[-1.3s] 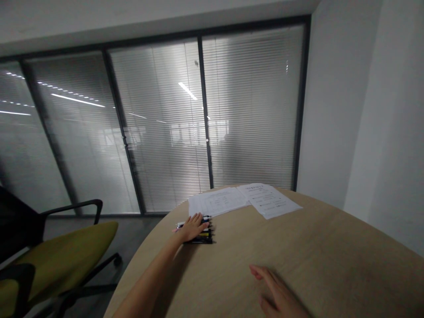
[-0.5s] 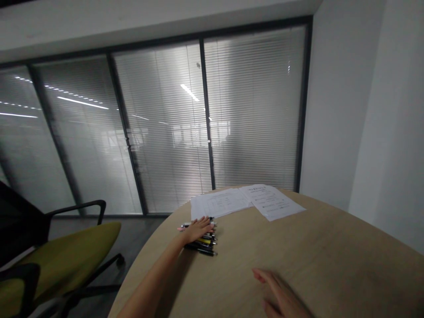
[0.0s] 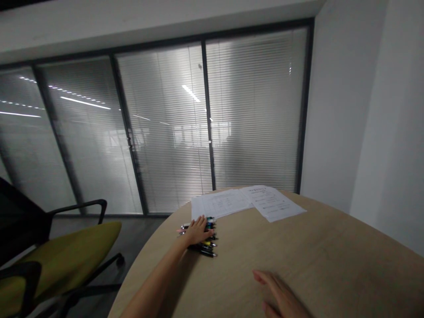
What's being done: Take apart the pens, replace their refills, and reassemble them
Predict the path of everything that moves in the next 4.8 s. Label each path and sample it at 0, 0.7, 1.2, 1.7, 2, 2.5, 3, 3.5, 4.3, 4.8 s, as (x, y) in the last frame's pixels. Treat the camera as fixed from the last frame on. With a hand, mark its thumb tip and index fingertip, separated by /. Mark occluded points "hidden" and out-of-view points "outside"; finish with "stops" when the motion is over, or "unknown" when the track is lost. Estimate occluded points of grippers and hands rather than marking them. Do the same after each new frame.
left hand: (213, 231)/(208, 219) (199, 221)/(198, 213) (198, 226)/(198, 218) (200, 223)/(199, 214) (202, 225)/(200, 216) (208, 229)/(206, 219) (207, 228)/(202, 217) (204, 225)/(202, 216) (210, 230)/(210, 222) (206, 228)/(205, 218)
right hand: (272, 310)/(251, 276) (273, 313)/(252, 278) (273, 313)/(250, 278) (273, 313)/(250, 279) (273, 314)/(248, 279) (273, 315)/(249, 282) stops

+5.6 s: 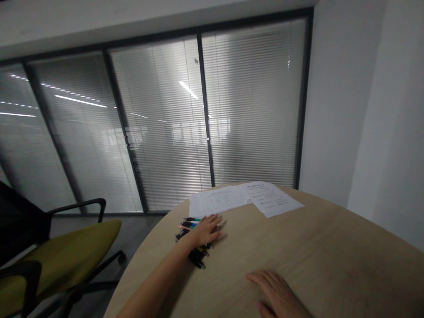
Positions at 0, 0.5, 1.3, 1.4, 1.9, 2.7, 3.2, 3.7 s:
pile of assorted pens: (195, 239) (193, 239) (193, 235) (193, 235) (194, 238) (189, 232) (188, 233) (192, 235)
left hand: (222, 234)/(222, 219) (223, 232)/(221, 227) (236, 248)/(236, 226) (243, 255)/(241, 231) (232, 264)/(237, 239) (211, 239)/(219, 229) (210, 238)/(218, 229) (202, 235)/(207, 224)
right hand: (268, 310)/(245, 281) (268, 310)/(245, 280) (267, 308)/(246, 280) (267, 308)/(245, 281) (257, 306)/(244, 280) (254, 308)/(242, 279) stops

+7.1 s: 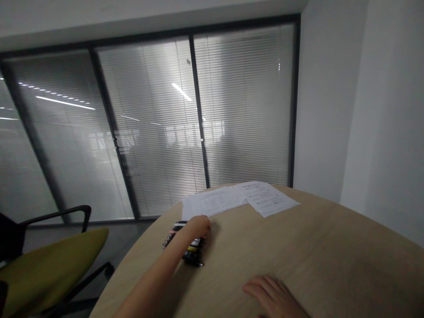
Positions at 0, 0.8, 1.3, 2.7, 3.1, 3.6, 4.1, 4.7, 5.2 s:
blue pen with black grip: hidden (234, 213) (256, 223) (237, 247) (229, 240) (229, 237) (226, 235) (225, 234) (231, 237)
small silver pen tip: hidden (252, 232) (282, 232) (251, 273) (240, 263) (237, 261) (236, 260) (236, 258) (244, 260)
right hand: outside/(241, 293) (262, 268)/(253, 261) (282, 226)/(280, 239) (273, 247)/(270, 249) (271, 250)/(268, 250) (272, 255)/(263, 243) stops

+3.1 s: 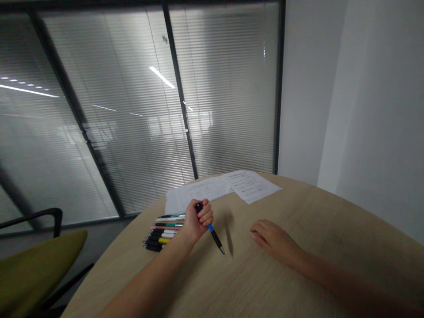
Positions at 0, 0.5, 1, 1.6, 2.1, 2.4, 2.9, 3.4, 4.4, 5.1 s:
blue pen with black grip: (212, 231) (211, 228) (208, 226) (208, 225) (214, 227) (227, 225) (240, 216) (248, 222) (242, 220) (242, 223)
small silver pen tip: (223, 252) (219, 251) (218, 249) (218, 247) (227, 248) (245, 241) (263, 219) (270, 214) (264, 217) (264, 222)
left hand: (204, 201)/(202, 206) (206, 196)/(205, 201) (201, 193)/(204, 198) (202, 197)/(204, 197) (203, 196)/(208, 201) (219, 215)/(215, 208) (229, 215)/(227, 213) (238, 233)/(236, 227) (227, 215)/(229, 231) (226, 216)/(229, 230)
right hand: (254, 235)/(251, 236) (255, 239)/(247, 230) (255, 243)/(247, 229) (254, 242)/(247, 229) (255, 242)/(247, 230) (254, 236)/(249, 236) (263, 218)/(263, 228) (270, 211)/(270, 222) (263, 216)/(264, 225) (262, 217)/(262, 224)

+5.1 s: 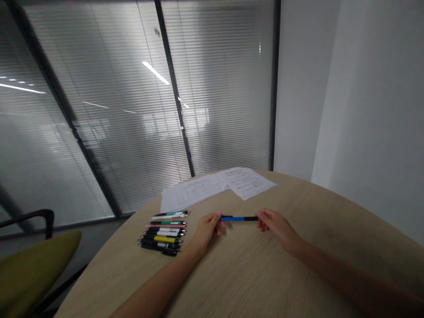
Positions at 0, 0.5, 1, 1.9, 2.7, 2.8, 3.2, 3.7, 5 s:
blue pen with black grip: (237, 219) (237, 218) (236, 217) (236, 218) (237, 220) (237, 219) (233, 216) (229, 213) (234, 219)
small silver pen tip: (259, 218) (258, 217) (258, 216) (258, 217) (259, 220) (259, 219) (258, 215) hidden (275, 206)
left hand: (221, 212)/(224, 226) (221, 212)/(223, 226) (221, 212)/(223, 226) (221, 212)/(224, 225) (221, 212)/(223, 225) (220, 212)/(223, 225) (218, 210)/(220, 223) (215, 209)/(217, 221) (219, 212)/(221, 221)
right hand: (257, 213)/(256, 220) (256, 214)/(255, 211) (258, 214)/(255, 211) (257, 212)/(255, 217) (257, 215)/(255, 214) (257, 214)/(255, 213) (258, 215)/(256, 211) unknown

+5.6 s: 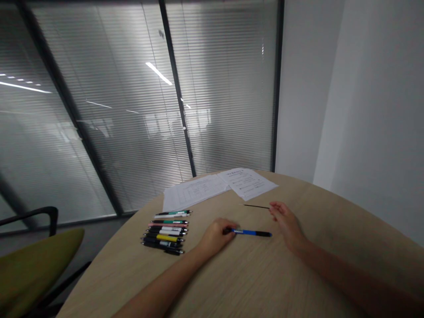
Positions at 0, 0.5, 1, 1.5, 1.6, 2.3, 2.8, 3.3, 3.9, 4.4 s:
thin black pen refill: (257, 207) (250, 214) (245, 219) (244, 218) (244, 218) (231, 211) (229, 215) stops
small silver pen tip: (271, 208) (264, 213) (259, 216) (259, 215) (260, 215) (265, 209) (264, 211) (259, 215) (257, 219) (255, 224)
left hand: (234, 235)/(239, 229) (232, 227)/(233, 221) (231, 224)/(232, 227) (230, 222)/(232, 227) (230, 222)/(232, 227) (219, 215)/(222, 218) (215, 222)/(220, 222) (219, 221)/(223, 220) (242, 236)/(245, 236) (234, 227)/(236, 230)
right hand: (271, 208)/(271, 205) (264, 211)/(263, 210) (259, 215)/(257, 214) (259, 215)/(258, 215) (259, 214)/(258, 214) (267, 210)/(264, 208) (266, 211)/(263, 208) (259, 216)/(256, 213) (253, 234)/(245, 234) (255, 226)/(251, 226)

